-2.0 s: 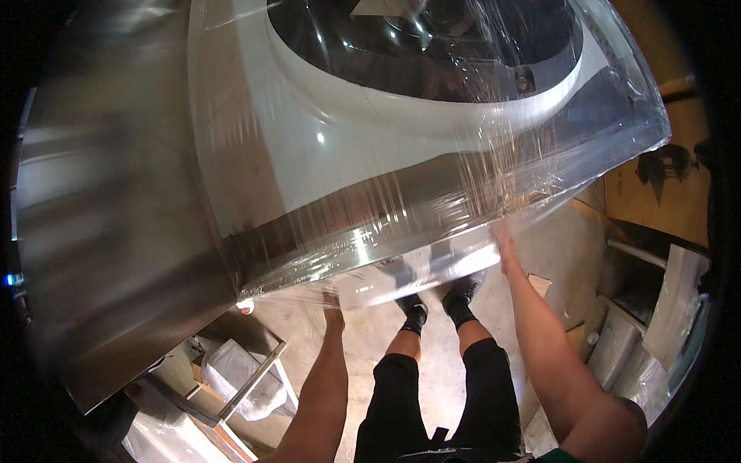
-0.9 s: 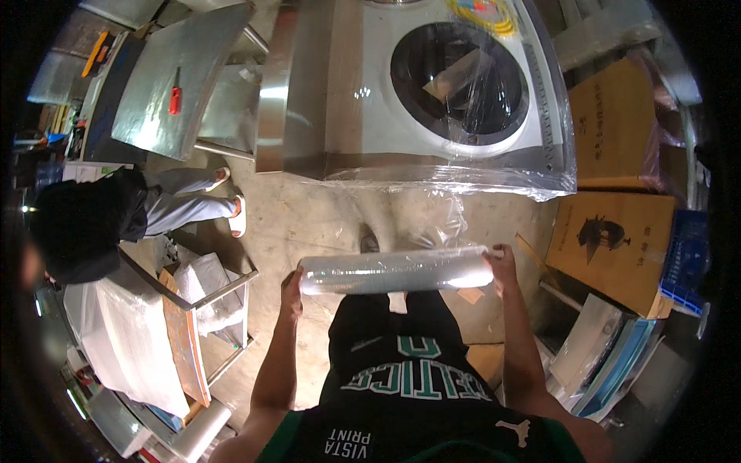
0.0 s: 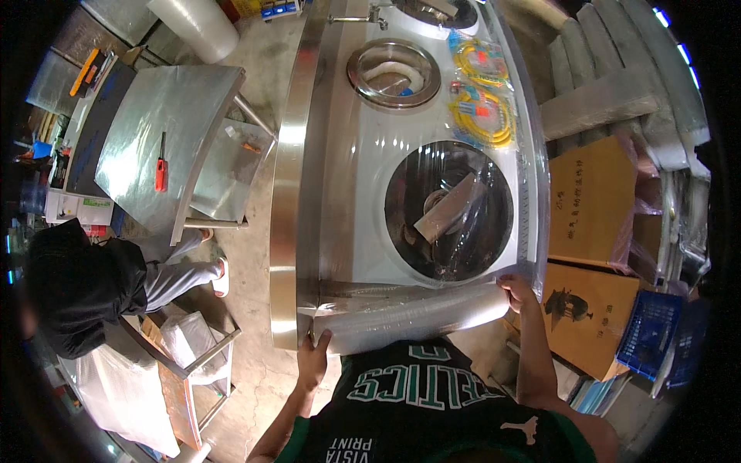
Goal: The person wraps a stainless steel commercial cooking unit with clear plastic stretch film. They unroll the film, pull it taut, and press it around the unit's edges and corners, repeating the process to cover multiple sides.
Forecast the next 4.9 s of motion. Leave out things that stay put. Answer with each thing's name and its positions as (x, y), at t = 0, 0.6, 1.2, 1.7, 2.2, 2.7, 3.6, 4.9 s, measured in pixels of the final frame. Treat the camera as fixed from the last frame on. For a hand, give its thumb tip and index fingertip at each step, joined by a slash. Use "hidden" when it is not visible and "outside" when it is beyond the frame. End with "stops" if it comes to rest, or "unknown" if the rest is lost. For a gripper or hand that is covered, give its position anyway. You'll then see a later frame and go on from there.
roll of clear stretch film: (413, 317) (412, 318) (411, 295) (422, 260) (425, 198) (420, 155) (421, 74) (410, 42)
left hand: (328, 330)/(315, 317) (337, 340)/(319, 328) (378, 340)/(358, 316) (378, 261)/(362, 245) (412, 153)/(397, 146) (439, 187)/(410, 153) (447, 93)/(429, 63) (344, 325)/(338, 310)
right hand: (499, 281)/(500, 280) (505, 274)/(506, 273) (494, 255)/(494, 257) (525, 233)/(520, 226) (519, 182)/(517, 176) (512, 136)/(509, 138) (506, 296)/(506, 293) (481, 348)/(495, 337)

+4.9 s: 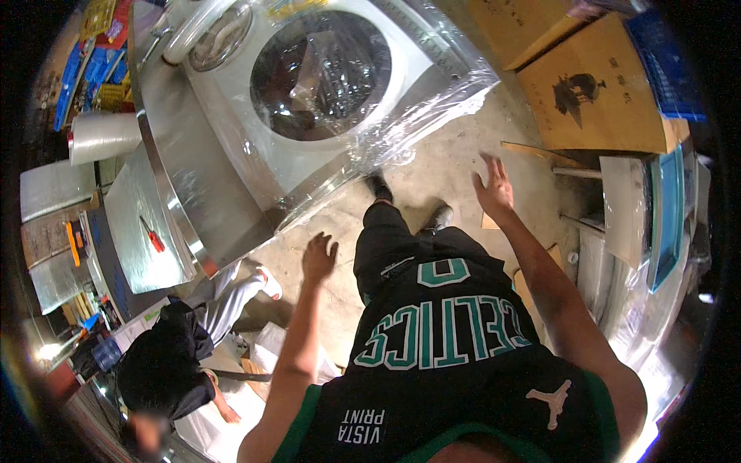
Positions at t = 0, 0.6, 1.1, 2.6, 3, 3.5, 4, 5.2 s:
roll of clear stretch film: (197, 25) (197, 25) (197, 25) (197, 25) (221, 18) outside outside outside
left hand: (329, 242)/(318, 233) (413, 155)/(407, 152) (387, 180)/(382, 178) outside (226, 14)/(242, 34) outside/(220, 5) outside outside
right hand: (476, 178)/(483, 156) (528, 308)/(530, 306) (540, 237)/(538, 237) outside outside outside outside (166, 30)/(156, 39)

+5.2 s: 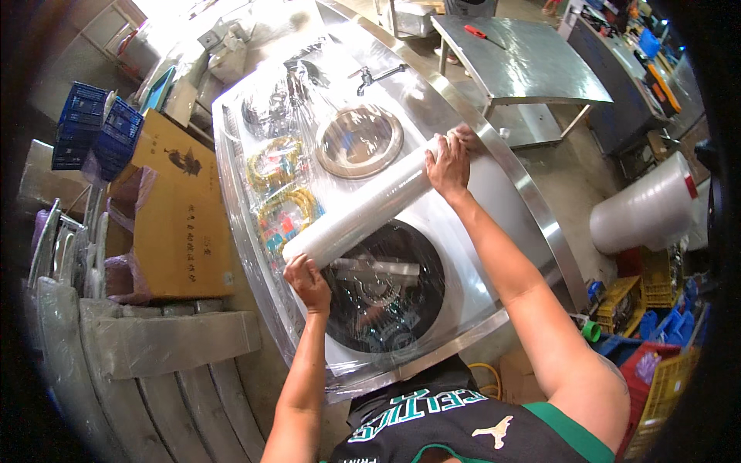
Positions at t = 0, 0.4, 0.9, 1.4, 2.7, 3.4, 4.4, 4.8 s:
roll of clear stretch film: (368, 207) (382, 205) (370, 219) (404, 258) (471, 360) (470, 350) hidden hidden
left hand: (310, 260)/(300, 255) (282, 254)/(297, 256) (259, 245)/(277, 252) (257, 295)/(274, 286) (396, 385)/(393, 388) (414, 373)/(410, 373) (415, 363)/(416, 364) (419, 359)/(419, 359)
right hand: (430, 152)/(442, 136) (435, 167)/(448, 151) (448, 172)/(455, 177) (488, 194)/(484, 210) (526, 330)/(526, 333) (514, 309)/(519, 313) (502, 278)/(505, 282) (503, 272)/(505, 275)

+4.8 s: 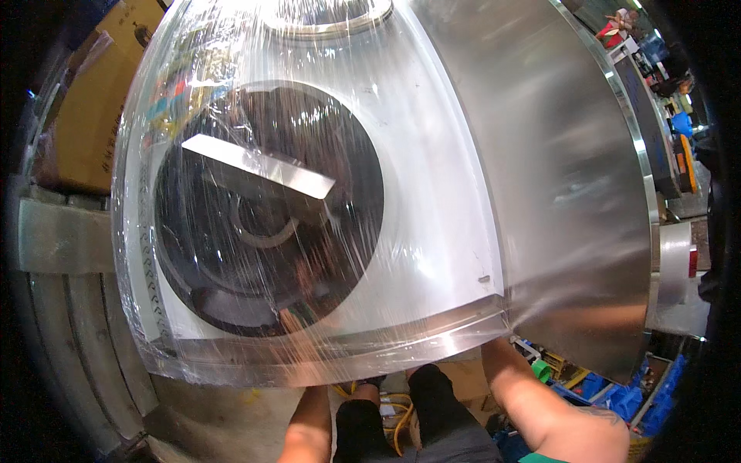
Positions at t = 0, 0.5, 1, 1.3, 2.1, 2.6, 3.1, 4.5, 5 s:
roll of clear stretch film: hidden (402, 360) (406, 399) (424, 392) (487, 291) (506, 245) (513, 195) outside outside
left hand: (321, 341)/(321, 341) (325, 370)/(322, 368) (347, 444)/(340, 438) (440, 452)/(411, 456) (572, 286)/(567, 287) (592, 230)/(585, 236) (596, 148)/(597, 163) outside outside
right hand: (466, 264)/(466, 269) (480, 326)/(481, 334) (487, 337)/(481, 343) (474, 328)/(461, 333) (480, 289)/(464, 287) (503, 229)/(484, 230) (490, 170)/(475, 182) (442, 14)/(426, 28) (429, 0)/(416, 8)

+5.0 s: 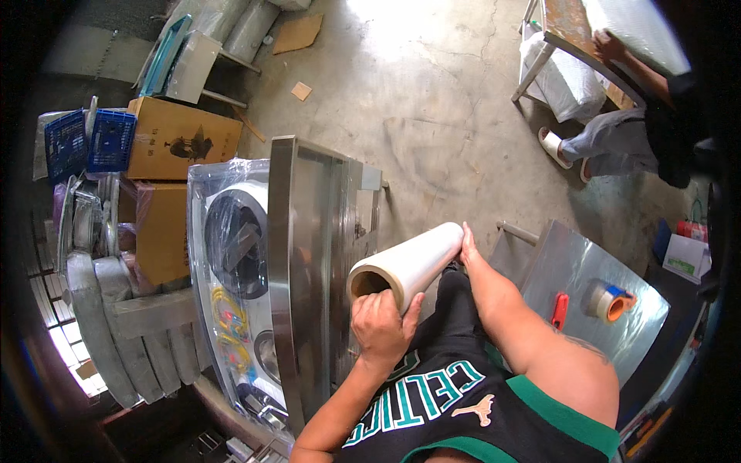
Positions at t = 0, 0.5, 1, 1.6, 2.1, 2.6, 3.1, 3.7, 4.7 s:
roll of clear stretch film: (408, 266) (410, 206) (395, 140) (318, 107) (264, 114) (219, 142) (202, 188) (196, 239) (213, 335)
left hand: (420, 296)/(395, 304) (409, 174)/(389, 184) (370, 85)/(358, 96) (271, 67)/(264, 77) (209, 94)/(206, 102) (170, 132)/(167, 137) (156, 195)/(157, 198) (157, 256)/(158, 257) (182, 362)/(183, 363)
right hand: (465, 221)/(444, 227) (465, 177)/(447, 193) (429, 118)/(427, 143) (345, 83)/(355, 101) (285, 96)/(299, 107) (237, 137)/(251, 142) (216, 190)/(231, 187) (211, 241)/(222, 233) (225, 324)/(230, 316)

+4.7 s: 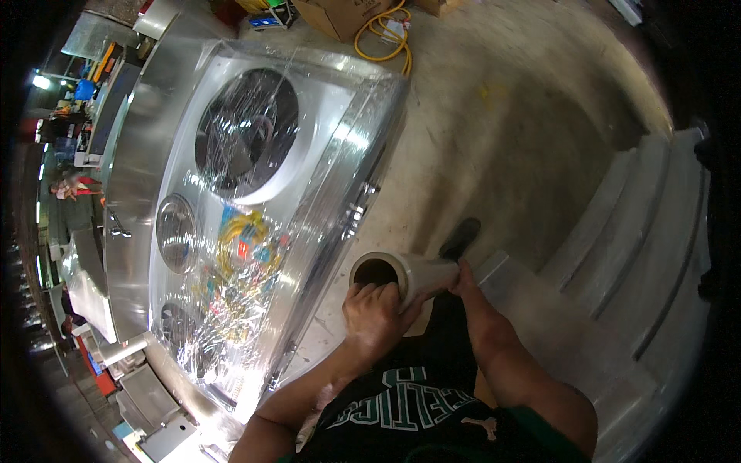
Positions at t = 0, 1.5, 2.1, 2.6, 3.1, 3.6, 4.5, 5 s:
roll of clear stretch film: (403, 278) (362, 19) outside (237, 26) (203, 57) (155, 108) (120, 254) (130, 306)
left hand: (422, 300)/(395, 301) outside outside outside/(193, 1) (154, 33)/(153, 33) (110, 87)/(109, 86) (73, 238)/(74, 243) (88, 307)/(90, 311)
right hand: (464, 255)/(450, 263) (404, 29)/(401, 43) outside/(328, 11) (266, 19)/(278, 29) (222, 72)/(235, 75) (173, 133)/(186, 134) (144, 242)/(153, 237) (146, 286)/(153, 283)

